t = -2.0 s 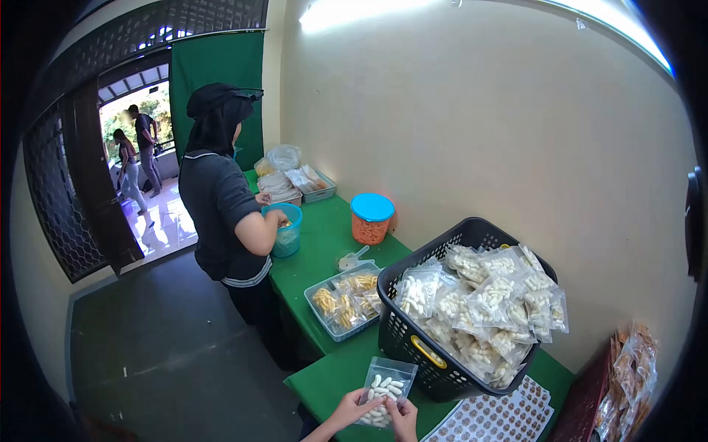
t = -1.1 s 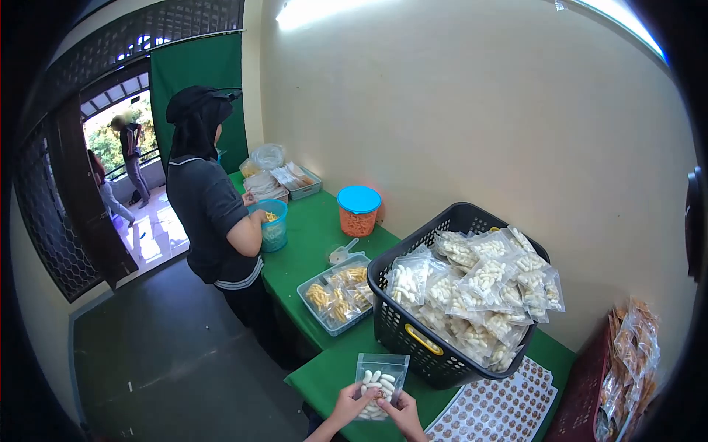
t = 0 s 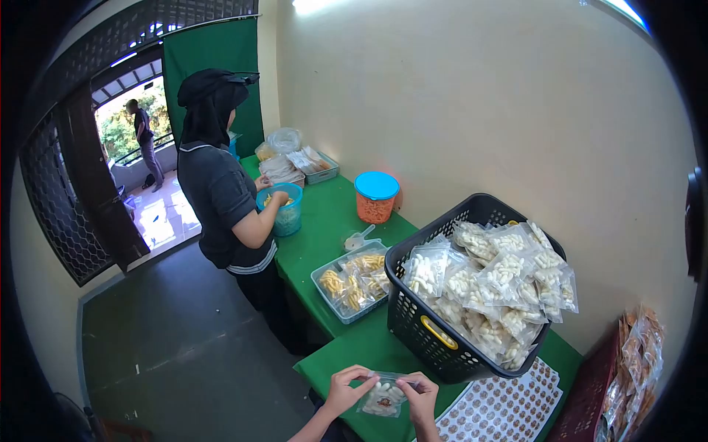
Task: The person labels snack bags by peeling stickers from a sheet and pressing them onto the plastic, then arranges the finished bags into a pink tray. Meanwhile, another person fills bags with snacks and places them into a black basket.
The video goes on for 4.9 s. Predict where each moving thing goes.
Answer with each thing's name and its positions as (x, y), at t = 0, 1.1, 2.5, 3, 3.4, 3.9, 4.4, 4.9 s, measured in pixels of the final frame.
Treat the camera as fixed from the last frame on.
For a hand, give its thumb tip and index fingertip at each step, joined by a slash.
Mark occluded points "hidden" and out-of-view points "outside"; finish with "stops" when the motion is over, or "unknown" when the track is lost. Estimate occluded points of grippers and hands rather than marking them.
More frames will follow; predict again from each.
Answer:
clear bag of white snacks: (384, 396) (371, 390) (427, 385) (395, 370) (405, 385) outside outside outside
left hand: (376, 378)/(375, 375) (373, 385)/(373, 381) (425, 399)/(422, 377) (391, 370)/(397, 371) (398, 395)/(401, 405) outside outside outside
right hand: (398, 384)/(399, 382) (377, 385)/(380, 376) (424, 396)/(433, 377) (413, 394)/(408, 399) (419, 409)/(415, 422) outside outside outside

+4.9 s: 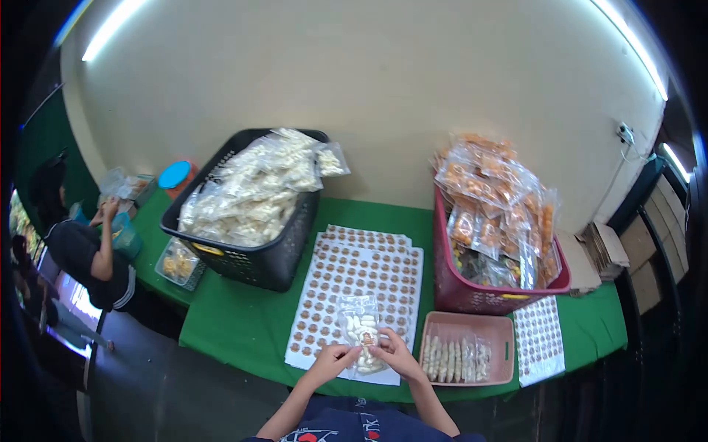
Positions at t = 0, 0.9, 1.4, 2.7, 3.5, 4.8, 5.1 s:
clear bag of white snacks: (362, 335) (426, 319) (501, 352) (485, 351) (482, 357) hidden hidden
left hand: (358, 353)/(356, 360) (359, 331)/(364, 322) (307, 307)/(314, 305) (311, 327)/(314, 322) (326, 330)/(328, 325) (196, 324)/(199, 320) (186, 316)/(189, 313)
right hand: (371, 348)/(373, 332) (428, 328)/(430, 313) (503, 365)/(512, 355) (476, 367)/(491, 353) (476, 366)/(495, 357) (216, 240)/(214, 237) (182, 229)/(185, 222)

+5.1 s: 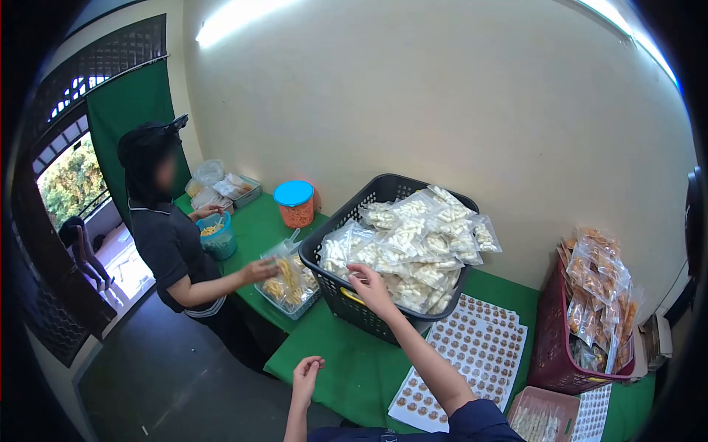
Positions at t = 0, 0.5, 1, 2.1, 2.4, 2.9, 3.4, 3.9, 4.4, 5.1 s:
clear bag of white snacks: (344, 250) (345, 251) (350, 294) (430, 397) (430, 391) (431, 391) (417, 381) (396, 382) (420, 355) (453, 358)
round brown sticker: hidden hidden hidden hidden (482, 426) (482, 426) (479, 426) (480, 428) (481, 428) (503, 395)
left hand: (317, 362)/(321, 359) (298, 359)/(302, 356) (337, 362)/(340, 357) (446, 412)/(441, 406) (450, 405)/(446, 396) (446, 400)/(442, 395) (433, 389)/(432, 386) (407, 391)/(405, 385) (431, 360)/(430, 357) (460, 368)/(459, 359)
right hand: (349, 277)/(349, 268) (357, 263)/(362, 256) (392, 294)/(409, 277) (456, 420)/(448, 421) (476, 422)/(477, 419) (472, 433)/(481, 425) (472, 430)/(478, 428) (474, 431)/(477, 429) (476, 427)/(480, 426) (501, 397)/(500, 396)

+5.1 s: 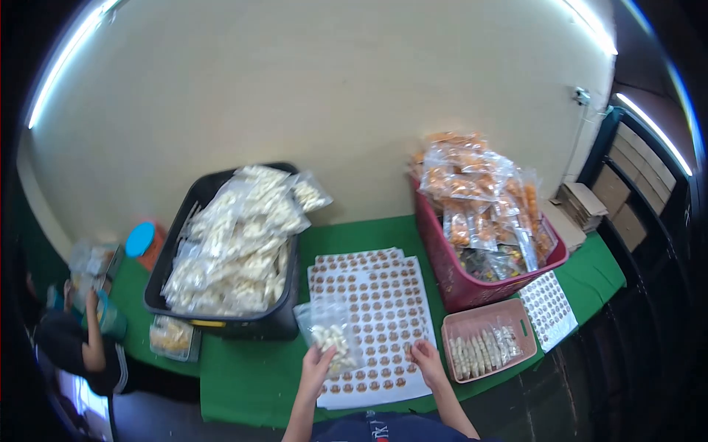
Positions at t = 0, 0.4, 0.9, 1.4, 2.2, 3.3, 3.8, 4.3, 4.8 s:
clear bag of white snacks: (329, 337) (341, 343) (347, 341) (343, 346) (339, 343) (345, 338) (351, 336) (350, 353) (328, 375)
round brown sticker: (408, 350) (350, 353) (348, 349) (342, 355) (341, 349) (343, 339) hidden hidden hidden
left hand: (333, 349)/(331, 338) (339, 353)/(344, 346) (346, 353)/(348, 343) (341, 357)/(343, 346) (335, 353)/(342, 347) (339, 339)/(349, 340) (345, 339)/(351, 338) (345, 355)/(349, 350) (324, 375)/(324, 366)
right hand: (413, 349)/(412, 347) (357, 351)/(362, 341) (356, 350)/(362, 341) (352, 354)/(357, 345) (347, 350)/(351, 349) (352, 339)/(355, 341) (352, 337)/(356, 339) (351, 351)/(348, 351) (329, 370)/(328, 371)

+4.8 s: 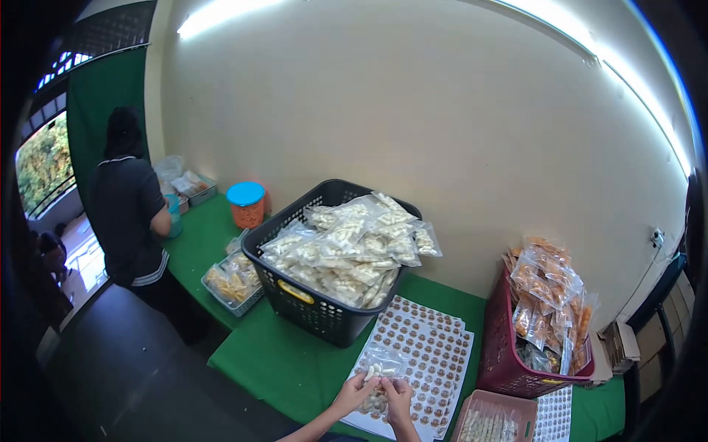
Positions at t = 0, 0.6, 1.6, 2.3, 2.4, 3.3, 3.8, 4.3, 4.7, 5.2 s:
clear bag of white snacks: (378, 383) (386, 378) (499, 437) (525, 439) (526, 439) outside (529, 436) (536, 435) (521, 432) (514, 433)
round brown sticker: hidden (385, 390) hidden outside outside hidden hidden hidden hidden hidden
row of labeled white snack bags: (489, 428) (489, 428) (489, 428) (489, 428) (489, 428) (489, 428) (489, 428) (484, 434) (473, 433) (473, 433)
left hand: (375, 381)/(377, 376) (383, 390)/(385, 379) (503, 429)/(502, 424) (524, 422)/(519, 422) (528, 418)/(519, 421) (527, 432)/(523, 431) (529, 426)/(529, 426) (505, 429)/(497, 419) (480, 441)/(476, 427) (484, 441)/(477, 428)
right hand: (384, 379)/(381, 380) (389, 388)/(390, 383) (504, 430)/(502, 429) (538, 432)/(534, 431) (540, 434)/(535, 434) (535, 431)/(532, 433) (539, 428)/(536, 429) (538, 435)/(539, 430) (519, 434)/(526, 429) (512, 433)/(516, 428)

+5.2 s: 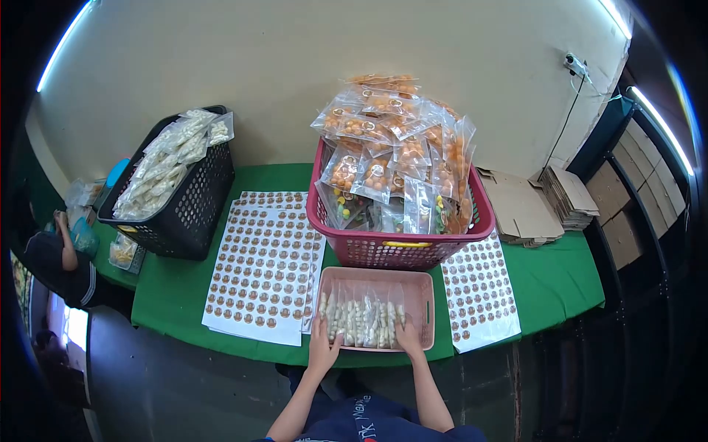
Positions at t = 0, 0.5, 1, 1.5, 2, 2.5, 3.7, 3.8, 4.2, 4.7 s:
left hand: (341, 336)/(325, 318) (336, 334)/(325, 320) (337, 335)/(324, 318) (373, 349)/(369, 330) (370, 343)/(365, 330) (366, 347)/(366, 337) (328, 343)/(320, 327) (322, 342)/(314, 327) (272, 337)/(263, 323) (202, 311)/(199, 303)
right hand: (394, 321)/(407, 312) (390, 324)/(397, 314) (379, 324)/(401, 311) (390, 326)/(407, 315) (403, 327)/(408, 322) (409, 326)/(411, 321) (409, 329)/(414, 321) (409, 325)/(413, 318) (359, 316)/(354, 313) (287, 279)/(284, 277)

